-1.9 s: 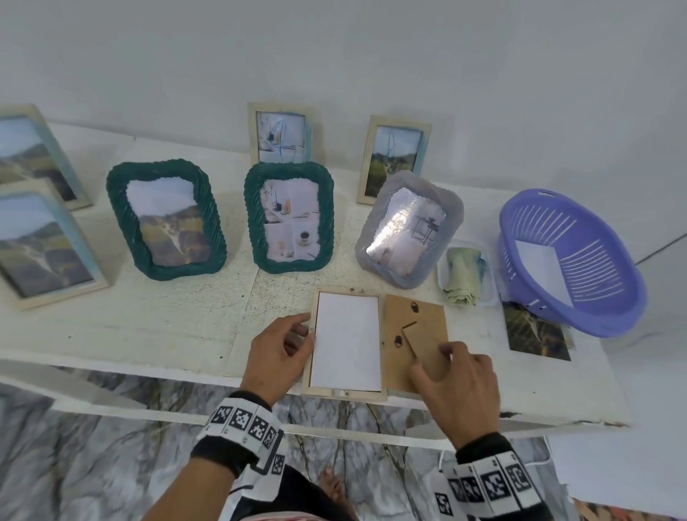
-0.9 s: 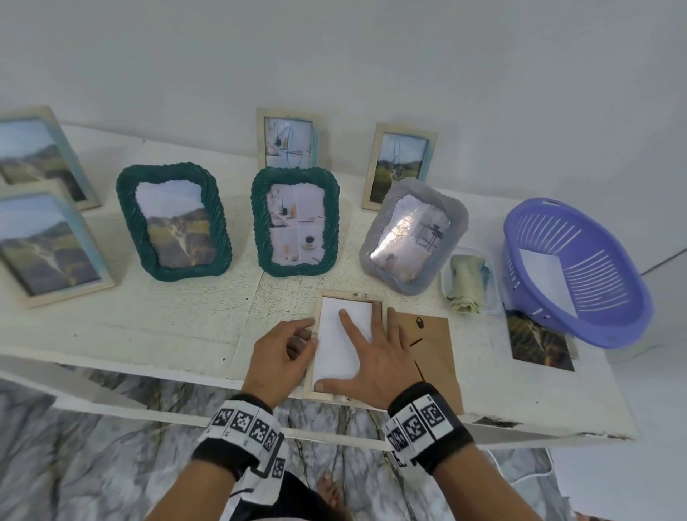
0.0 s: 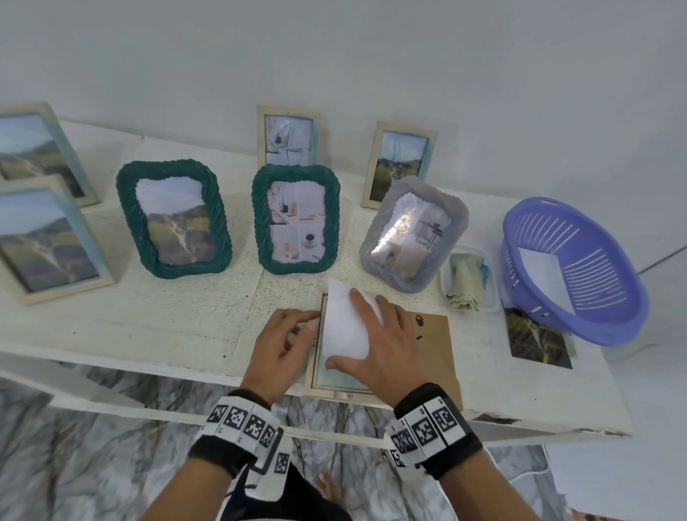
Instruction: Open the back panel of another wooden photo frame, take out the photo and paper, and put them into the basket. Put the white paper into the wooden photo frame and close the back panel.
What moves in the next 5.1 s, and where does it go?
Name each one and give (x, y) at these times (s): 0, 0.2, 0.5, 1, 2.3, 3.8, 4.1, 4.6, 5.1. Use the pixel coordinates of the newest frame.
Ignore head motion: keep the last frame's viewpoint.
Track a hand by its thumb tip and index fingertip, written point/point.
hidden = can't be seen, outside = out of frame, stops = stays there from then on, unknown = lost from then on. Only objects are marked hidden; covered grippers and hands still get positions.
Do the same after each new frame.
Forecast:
printed photo with white back: (350, 325) (347, 331) (346, 327) (330, 318) (553, 338) (542, 339) stops
white sheet with collage print: (544, 280) (544, 280) (544, 280) (544, 280) (544, 280) (536, 287) (539, 283) (625, 237) (427, 291)
purple plastic basket: (574, 271) (574, 271) (574, 271) (574, 271) (624, 263) (580, 275) stops
left hand: (314, 325)/(321, 313) (332, 323)/(333, 310) (321, 315)/(313, 293) (319, 305)/(335, 319) (520, 307)/(509, 307) (535, 279)/(516, 264) (535, 278)/(515, 264) (559, 256)/(549, 237) (390, 284)/(393, 271)
right hand: (326, 362)/(357, 291) (322, 368)/(354, 290) (376, 328)/(407, 280) (360, 333)/(367, 300) (616, 315)/(601, 301) (528, 271)/(526, 249) (535, 246)/(525, 227) (642, 200)/(627, 185) (463, 294)/(462, 277)

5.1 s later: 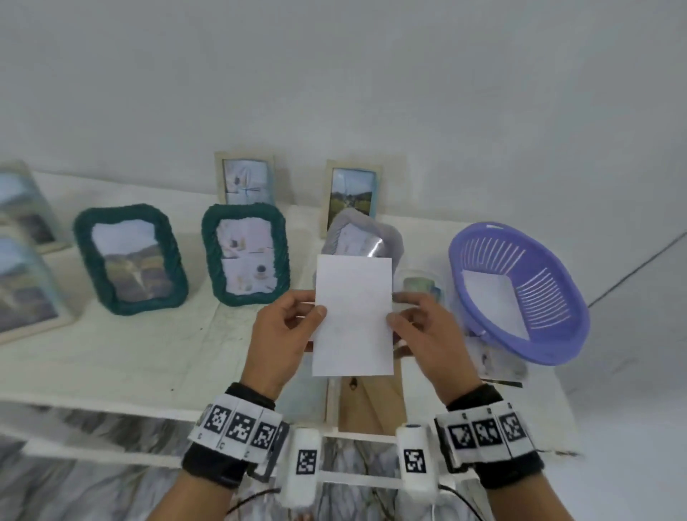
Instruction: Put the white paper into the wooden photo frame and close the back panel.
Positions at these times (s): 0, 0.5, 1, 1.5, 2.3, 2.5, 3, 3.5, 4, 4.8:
brown back panel with stand: (371, 392) (371, 392) (371, 392) (370, 384) (296, 372) stops
white sheet with collage print: (353, 315) (309, 368) (294, 372) (293, 371) hidden hidden hidden hidden hidden hidden
left hand: (321, 310)/(321, 297) (261, 363)/(260, 344) (256, 367)/(264, 348) (256, 369)/(264, 349) (264, 375)/(268, 354) (268, 377)/(270, 350) (270, 377)/(274, 353) (268, 378)/(273, 347) (266, 378)/(267, 352) (268, 377)/(277, 365)
right hand: (391, 316)/(390, 300) (334, 374)/(334, 364) (316, 372)/(325, 353) (366, 391)/(386, 379) (288, 372)/(314, 363) (296, 372)/(309, 367) (343, 383)/(326, 372) (331, 379)/(329, 377) (330, 364)/(332, 361) (324, 369)/(325, 345)

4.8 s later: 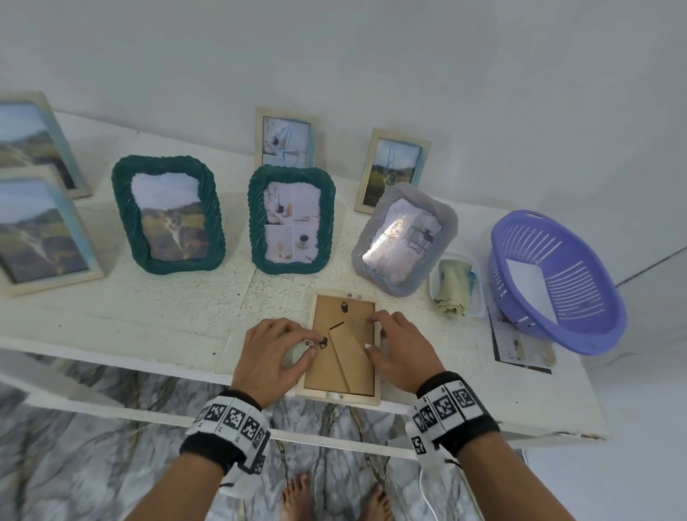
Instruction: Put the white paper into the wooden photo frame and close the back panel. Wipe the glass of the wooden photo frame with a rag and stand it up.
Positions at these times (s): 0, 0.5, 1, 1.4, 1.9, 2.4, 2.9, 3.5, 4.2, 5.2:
light wooden photo frame: (341, 347) (341, 347) (341, 347) (341, 347) (341, 347) (341, 347) (352, 341) (407, 343) (362, 337) (356, 344)
brown back panel with stand: (341, 346) (341, 346) (341, 346) (341, 346) (341, 346) (341, 346) (362, 340) hidden hidden hidden
white sheet with collage print: hidden hidden hidden hidden hidden hidden hidden (405, 341) (360, 336) (354, 343)
pale green rag: (455, 286) (455, 286) (455, 286) (455, 286) (455, 286) (455, 286) (455, 286) (455, 286) (451, 279) (379, 300)
left hand: (314, 348)/(320, 337) (316, 348)/(316, 323) (316, 347)/(315, 323) (315, 349)/(315, 322) (315, 349)/(315, 322) (315, 348)/(310, 319) (310, 317)/(322, 295) (369, 321)/(370, 303) (321, 313)/(327, 285) (326, 310)/(328, 278)
right hand: (367, 344)/(367, 321) (361, 317)/(359, 296) (367, 322)/(352, 297) (330, 399)/(357, 327) (332, 380)/(353, 329) (347, 371)/(359, 331) (374, 341)/(375, 322) (440, 346)/(430, 337) (446, 285)/(460, 272) (370, 318)/(372, 292)

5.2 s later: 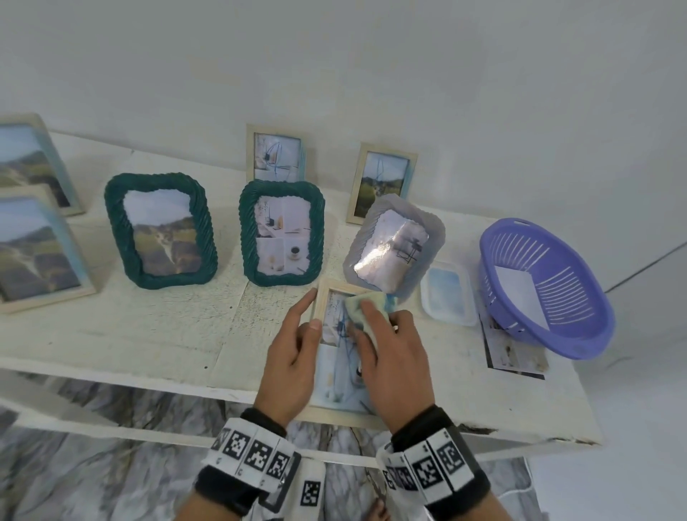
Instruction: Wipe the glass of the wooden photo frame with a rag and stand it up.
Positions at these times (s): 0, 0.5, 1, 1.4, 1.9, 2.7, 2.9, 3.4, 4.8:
light wooden photo frame: (346, 353) (340, 355) (345, 352) (345, 351) (341, 347) (337, 341) (339, 344) (335, 329) (341, 340)
white sheet with collage print: (343, 352) (339, 354) (343, 351) (344, 350) (341, 346) (335, 341) (339, 344) (335, 328) (339, 339)
pale green rag: (367, 308) (358, 319) (359, 312) (369, 319) (360, 322) (362, 352) (368, 331) (363, 334) (347, 307)
left hand: (316, 320)/(317, 289) (305, 324)/(307, 289) (308, 318)/(310, 284) (308, 317)/(308, 282) (303, 314)/(304, 281) (296, 307)/(296, 276) (301, 307)/(303, 277) (295, 296)/(298, 265) (297, 304)/(296, 272)
right hand: (359, 327)/(361, 301) (364, 350)/(353, 320) (366, 346)/(354, 312) (384, 352)/(365, 325) (374, 355)/(355, 327) (387, 378)/(356, 362) (395, 363)/(367, 344) (384, 370)/(366, 351) (369, 338)/(340, 311)

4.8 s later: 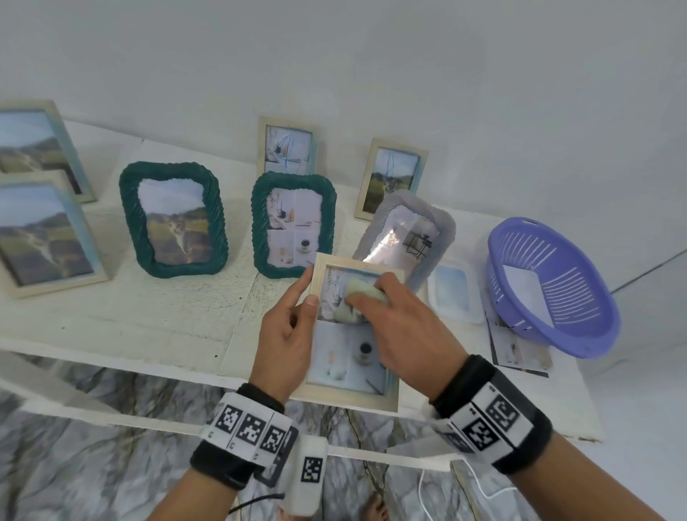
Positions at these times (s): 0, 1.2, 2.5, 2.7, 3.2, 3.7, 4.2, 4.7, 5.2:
light wooden photo frame: (352, 332) (342, 322) (395, 329) (405, 322) (446, 327) (320, 238) (130, 21) (150, 103) (151, 135)
brown back panel with stand: hidden hidden (404, 336) (416, 323) hidden hidden hidden hidden hidden
white sheet with collage print: (351, 331) (341, 321) hidden hidden (445, 326) (320, 238) (127, 19) (149, 101) (150, 134)
pale green rag: (360, 300) (454, 279) (460, 285) stops
left hand: (310, 296)/(309, 264) (303, 291)/(308, 263) (407, 306)/(410, 303) (421, 301)/(424, 306) (401, 273)/(414, 283) (248, 148)/(308, 193) outside/(138, 13) (130, 66)/(150, 94) (128, 100)/(149, 127)
right hand: (381, 331)/(352, 304) (454, 288)/(455, 272) (403, 348)/(410, 302) (436, 340)/(429, 318) (504, 294)/(442, 303) (380, 207)/(354, 206) outside (165, 49)/(196, 77) (167, 86)/(196, 112)

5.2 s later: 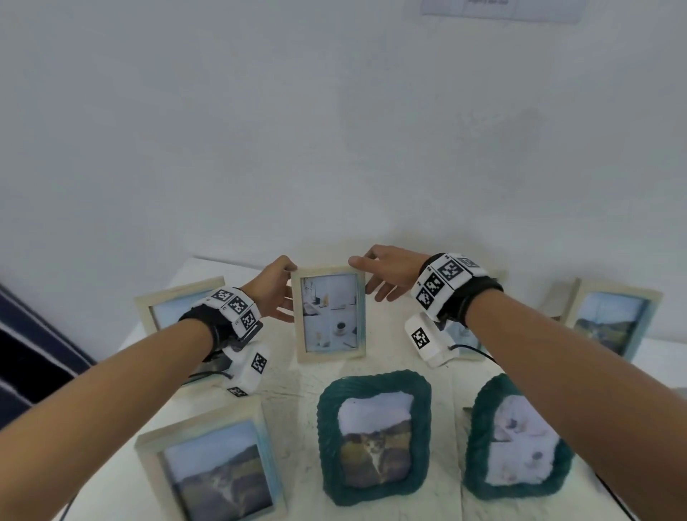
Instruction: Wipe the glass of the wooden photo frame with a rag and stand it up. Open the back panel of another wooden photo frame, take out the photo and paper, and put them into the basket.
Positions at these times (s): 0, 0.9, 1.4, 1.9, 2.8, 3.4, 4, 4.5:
light wooden photo frame: (330, 314) (344, 317) stops
white sheet with collage print: (330, 314) (350, 325) stops
light wooden photo frame: (459, 335) (459, 335) (492, 277) outside outside outside outside outside
left hand: (299, 269)/(309, 286) (436, 269)/(430, 263) (463, 228)/(454, 230) outside/(684, 307) outside outside outside outside
right hand: (347, 256)/(362, 268) (510, 255)/(513, 254) (547, 233)/(532, 237) outside outside outside outside outside

